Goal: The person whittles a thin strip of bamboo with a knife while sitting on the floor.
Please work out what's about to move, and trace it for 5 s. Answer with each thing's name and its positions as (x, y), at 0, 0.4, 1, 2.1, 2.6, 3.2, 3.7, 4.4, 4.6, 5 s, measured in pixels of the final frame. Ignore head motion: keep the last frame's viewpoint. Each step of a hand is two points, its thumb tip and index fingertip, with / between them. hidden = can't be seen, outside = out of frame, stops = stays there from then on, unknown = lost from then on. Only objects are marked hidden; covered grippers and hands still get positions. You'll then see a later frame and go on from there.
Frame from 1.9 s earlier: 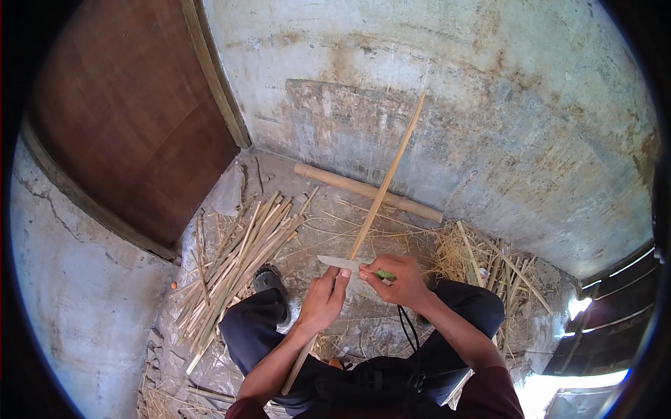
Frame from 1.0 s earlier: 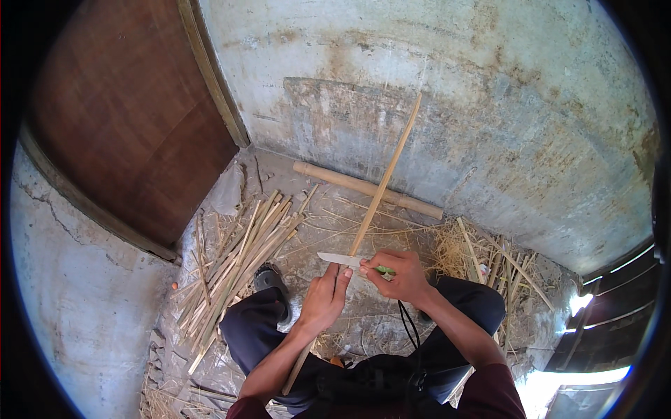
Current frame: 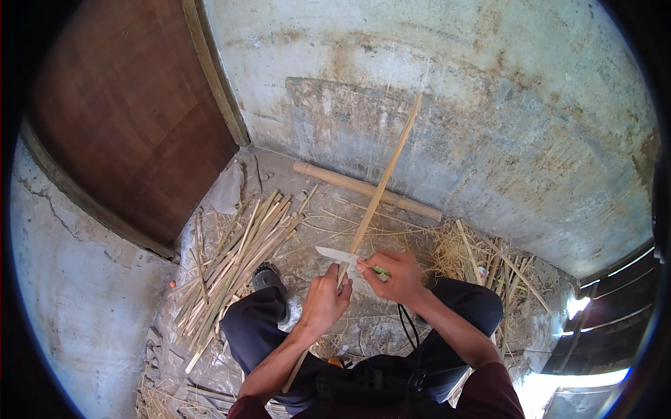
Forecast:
long flat bamboo strip: (359, 240) (360, 242) (361, 250) (364, 260) (358, 259) (363, 266) (359, 259) (361, 255) stops
knife with green handle: (354, 260) (363, 251) (383, 226) (459, 205) (439, 208) (413, 223) (366, 267) (374, 255) (362, 271) (363, 268)
left hand: (350, 282)/(343, 276) (349, 283)/(342, 280) (350, 289)/(342, 285) (356, 288)/(347, 296) (356, 283)/(345, 286) (353, 278)/(353, 297) (364, 291)/(349, 295) (363, 301)/(341, 299) stops
right hand: (364, 269)/(365, 266) (368, 259)/(374, 260) (390, 232)/(393, 231) (452, 198)/(452, 194) (444, 209)/(438, 211) (413, 230)/(415, 224) (374, 276)/(377, 270) (376, 271)/(379, 262) (372, 281)/(373, 273) (371, 279)/(372, 274)

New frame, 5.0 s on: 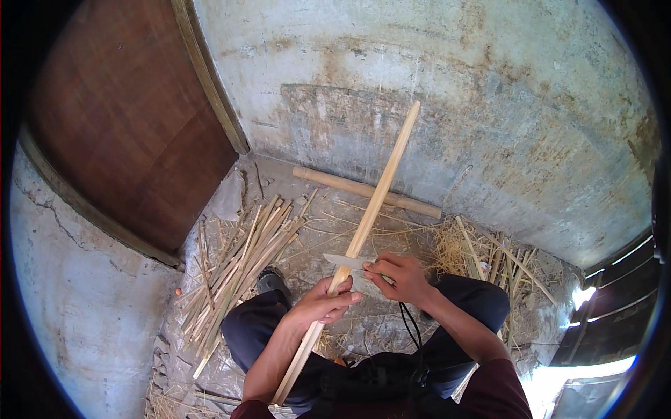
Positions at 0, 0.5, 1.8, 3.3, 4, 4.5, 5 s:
long flat bamboo strip: (354, 248) (358, 247) (338, 233) (335, 236) (338, 227) (338, 230) (334, 235)
knife with green handle: (360, 265) (402, 216) (373, 257) (375, 255) (406, 225) (374, 257) (378, 240)
left hand: (360, 295)/(337, 293) (362, 296)/(342, 297) (346, 279)/(331, 288) (343, 275)/(330, 284) (339, 283)/(326, 294) (343, 278)/(337, 288) (338, 273)/(336, 283)
right hand: (368, 275)/(369, 270) (402, 229)/(405, 227) (380, 265)/(383, 261) (383, 261)/(385, 258) (406, 235)/(409, 235) (381, 263)/(383, 260) (389, 242)/(392, 239)

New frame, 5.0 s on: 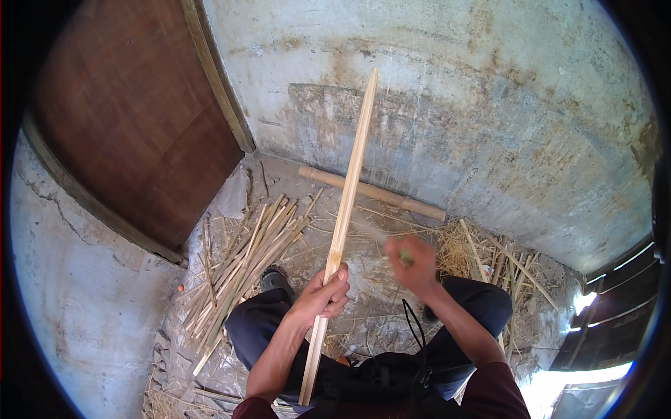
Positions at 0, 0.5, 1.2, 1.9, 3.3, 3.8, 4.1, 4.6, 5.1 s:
knife with green handle: (384, 240) (390, 248) (416, 216) (376, 250) (354, 252) (352, 256) stops
left hand: (344, 272)/(341, 281) (336, 269)/(337, 290) (322, 261)/(332, 294) (325, 263)/(344, 292) (351, 265)/(353, 265) (336, 257)/(345, 277) (335, 258)/(339, 283) (335, 259)/(340, 285) (353, 270)/(344, 287)
right hand: (394, 242)/(397, 239) (394, 251)/(398, 249) (411, 230)/(415, 232) (382, 261)/(389, 249) (369, 253)/(366, 246) (356, 263)/(359, 245) (355, 268)/(358, 259) (359, 270)/(361, 264) (361, 265)/(365, 264)

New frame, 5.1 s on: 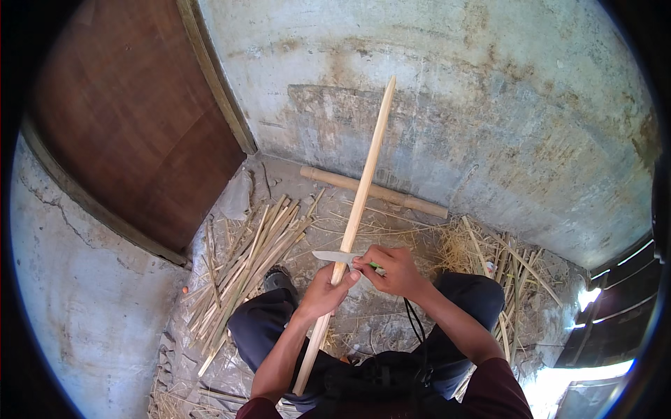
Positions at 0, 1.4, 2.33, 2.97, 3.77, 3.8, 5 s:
long flat bamboo strip: (350, 234) (357, 238) (356, 246) (344, 255) (390, 252) (390, 251) (371, 249)
knife with green handle: (350, 259) (371, 236) (388, 204) (442, 177) (451, 199) (451, 199) (379, 251)
left hand: (353, 268)/(345, 285) (357, 285)/(353, 272) (355, 292)/(350, 281) (344, 317)/(327, 320) (368, 310)/(373, 306) (368, 309)/(374, 304) (367, 272)/(357, 272)
right hand: (361, 263)/(365, 262) (376, 245)/(384, 245) (395, 210)/(397, 210) (443, 178)/(443, 183) (434, 199)/(443, 189) (435, 199)/(443, 189) (384, 260)/(387, 252)

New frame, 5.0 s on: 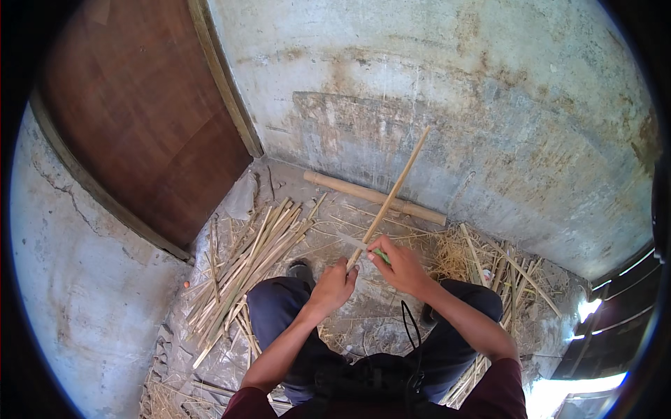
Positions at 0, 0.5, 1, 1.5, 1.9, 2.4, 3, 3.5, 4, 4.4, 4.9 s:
long flat bamboo strip: (361, 248) (356, 255) (352, 257) (353, 263) (357, 259) (358, 258) (358, 256) (354, 260) (354, 262) (356, 271) (345, 267)
knife with green handle: (366, 248) (354, 262) (354, 261) (383, 233) (358, 262) (359, 262) (359, 257) (391, 224) (363, 256) (422, 215) (373, 249)
left hand: (356, 270)/(347, 270) (350, 275)/(339, 276) (345, 278)/(334, 277) stops
right hand: (371, 257)/(374, 249) (360, 273)/(367, 269) (360, 270)/(365, 269) (384, 244)/(386, 243) (365, 269)/(370, 268) (365, 271)/(369, 269) (370, 263)/(372, 262) (398, 232)/(398, 231) (370, 262)/(373, 261) (418, 214)/(422, 217) (379, 256)/(384, 255)

